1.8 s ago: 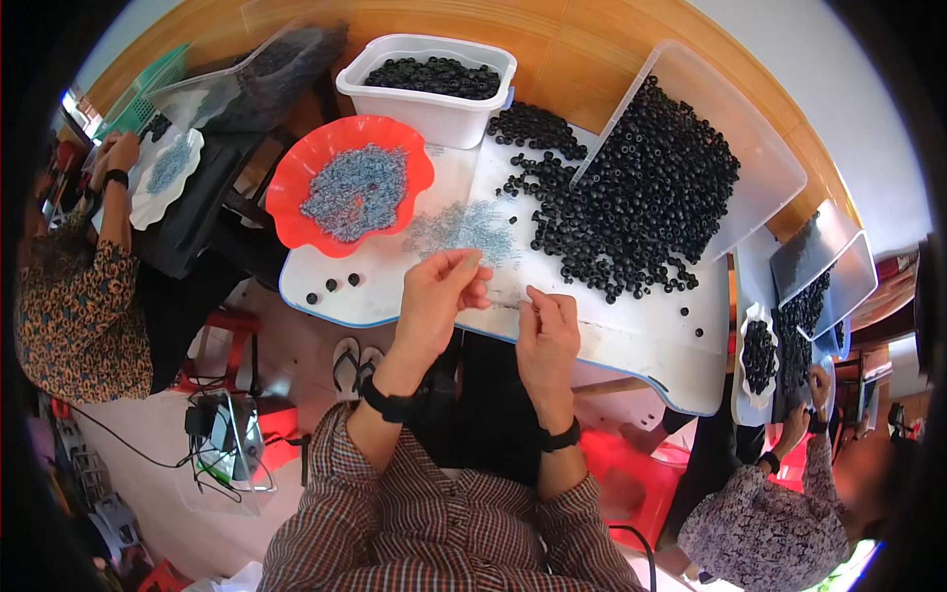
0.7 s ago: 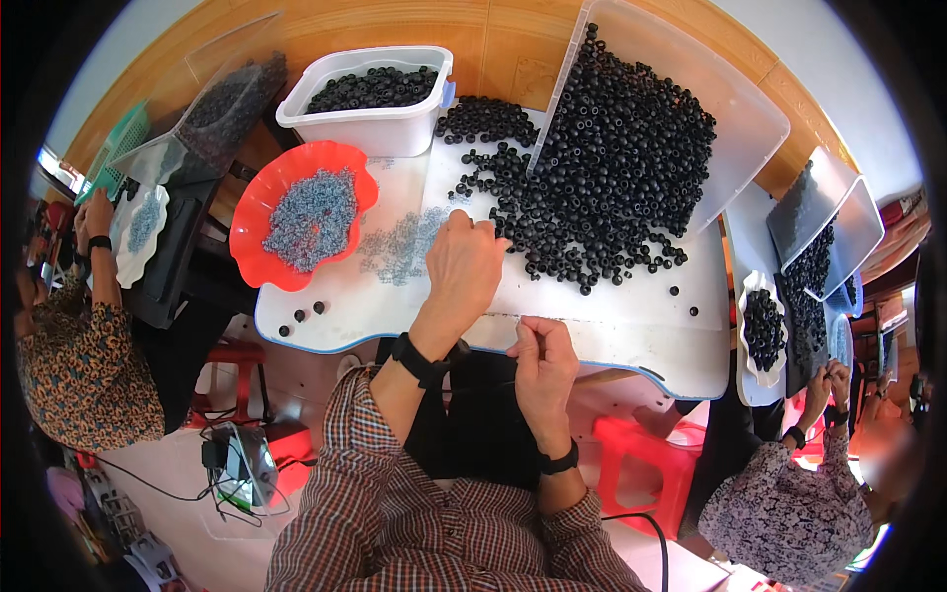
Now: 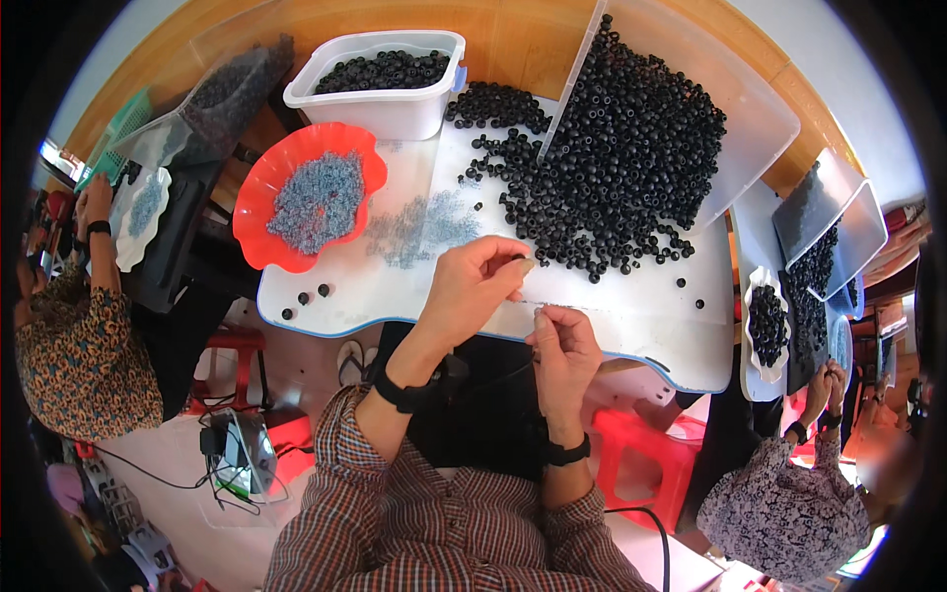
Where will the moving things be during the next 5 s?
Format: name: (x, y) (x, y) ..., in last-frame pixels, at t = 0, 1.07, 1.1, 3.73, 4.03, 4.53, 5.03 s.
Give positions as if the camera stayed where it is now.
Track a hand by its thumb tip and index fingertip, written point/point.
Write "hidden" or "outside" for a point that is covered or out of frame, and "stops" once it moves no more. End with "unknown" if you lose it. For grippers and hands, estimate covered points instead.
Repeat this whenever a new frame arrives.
small black plastic cap: (530, 259) (495, 317) (495, 317) (483, 325) stops
small black plastic ring: hidden hidden hidden hidden (532, 296) (505, 316) (494, 320)
tiny blue-grey metal spring: (539, 312) (498, 328) (497, 329) hidden hidden hidden hidden
left hand: (522, 265)/(523, 254) (483, 311)/(502, 304) (484, 312)/(502, 305) (468, 321)/(488, 313) stops
right hand: (541, 320)/(544, 316) (509, 330)/(517, 312) (508, 330)/(516, 312) (561, 278)/(563, 261) (535, 300)/(532, 287) (505, 325)/(505, 308) (494, 327)/(496, 312)

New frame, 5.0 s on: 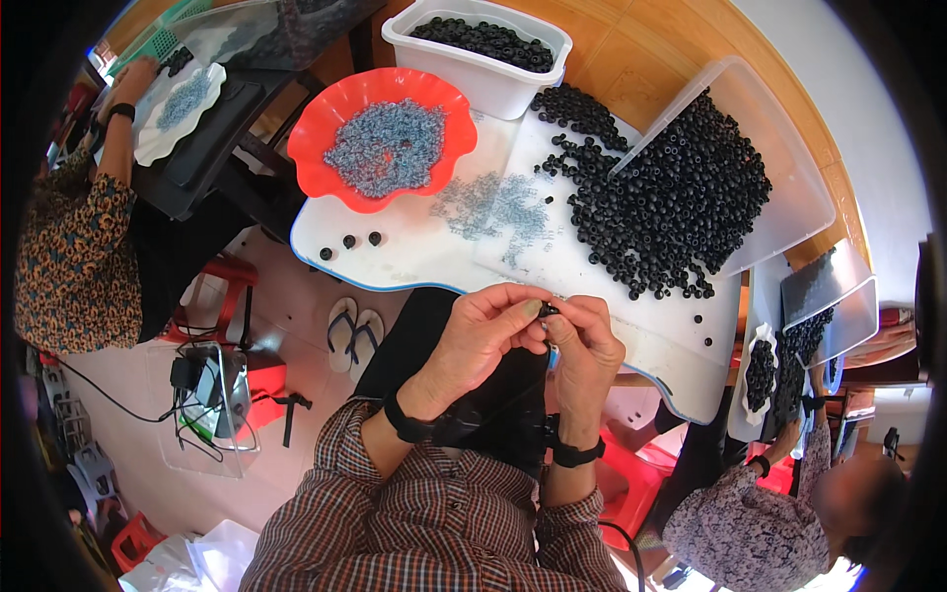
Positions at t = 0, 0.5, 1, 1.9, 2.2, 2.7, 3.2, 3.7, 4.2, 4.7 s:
small black plastic cap: (542, 309) (540, 311) (539, 317) (527, 314) (523, 312) (519, 307) (532, 319) (545, 331) hidden hidden
small black plastic ring: (552, 311) (548, 313) (543, 319) (530, 315) (526, 314) (522, 308) (535, 320) (548, 331) hidden hidden
left hand: (530, 305)/(548, 296) (529, 305)/(547, 297) (527, 308)/(541, 297) (529, 320)/(537, 303) (515, 308)/(535, 294) (505, 295)/(533, 284) (528, 324)/(533, 309) (540, 341)/(548, 320) (551, 194)/(553, 189) (491, 153)/(495, 155)
right hand: (550, 318)/(557, 304) (550, 321)/(555, 304) (549, 323)/(552, 309) (534, 334)/(538, 315) (551, 336)/(558, 315) (546, 333)/(551, 316) (540, 334)/(544, 316) (562, 335)/(560, 332) (575, 334)/(569, 329) (568, 330)/(565, 327)

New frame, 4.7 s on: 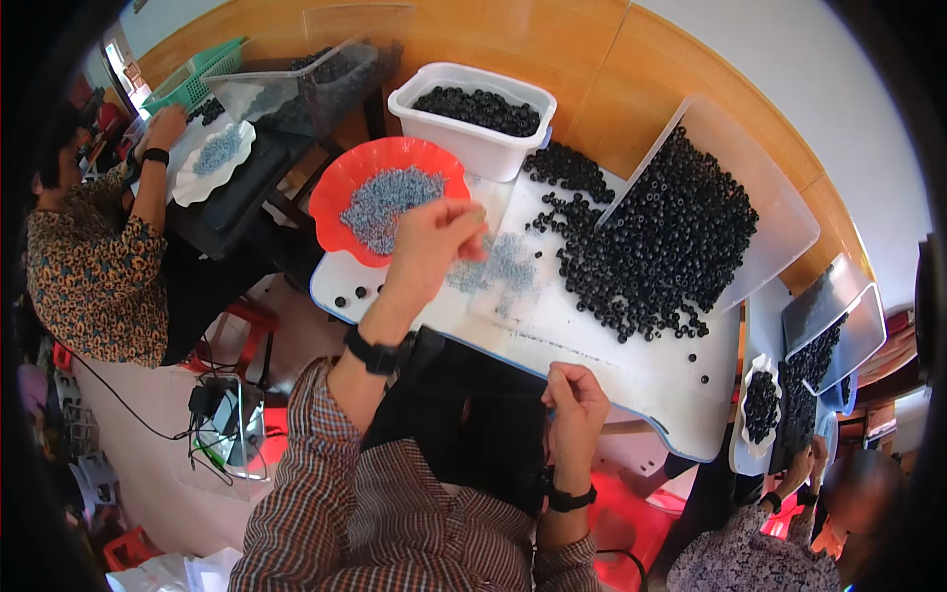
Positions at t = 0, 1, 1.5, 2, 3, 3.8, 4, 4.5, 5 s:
small black plastic cap: hidden hidden hidden hidden hidden (546, 346) (545, 350) (519, 349) (495, 349)
tiny blue-grey metal spring: hidden hidden (516, 331) (540, 341) (587, 360) (551, 350) (549, 353) hidden hidden
left hand: (477, 214)/(482, 216) (501, 318)/(492, 316) (507, 329)/(509, 335) (547, 332)/(543, 328) (575, 329)/(576, 317) (534, 334)/(550, 334) (533, 336)/(549, 337) (516, 360)/(528, 359) (485, 340)/(499, 340)
right hand: (555, 372)/(553, 370) (529, 369)/(530, 367) (525, 348)/(526, 339) (561, 360)/(563, 354) (588, 367)/(593, 361) (556, 356)/(557, 349) (552, 359)/(553, 350) (527, 371)/(533, 365) (527, 339)/(530, 335)

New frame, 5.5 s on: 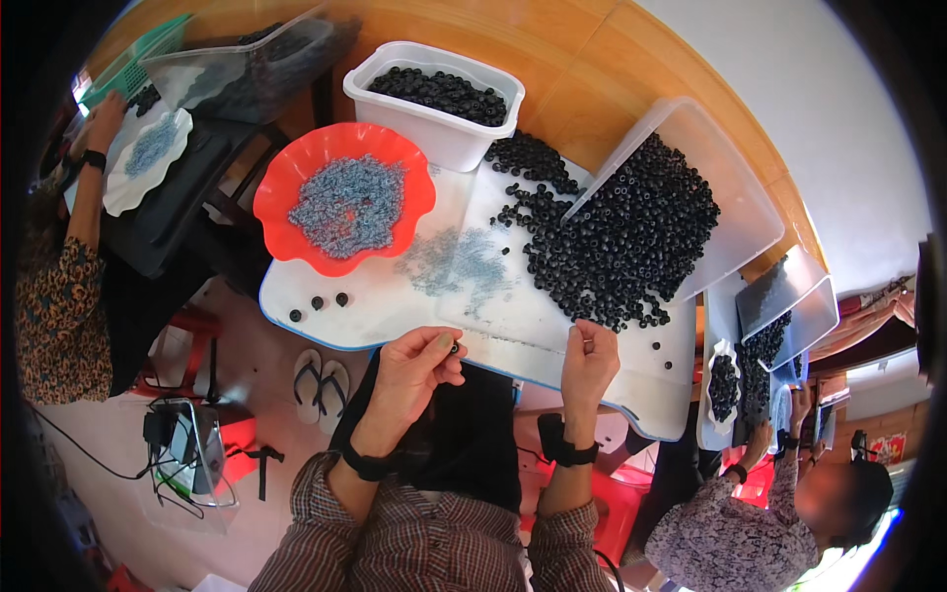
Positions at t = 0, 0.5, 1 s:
small black plastic cap: (454, 348) (472, 357) (490, 366)
right hand: (576, 331)/(578, 326) (578, 321)/(583, 319) (535, 356)/(534, 347)

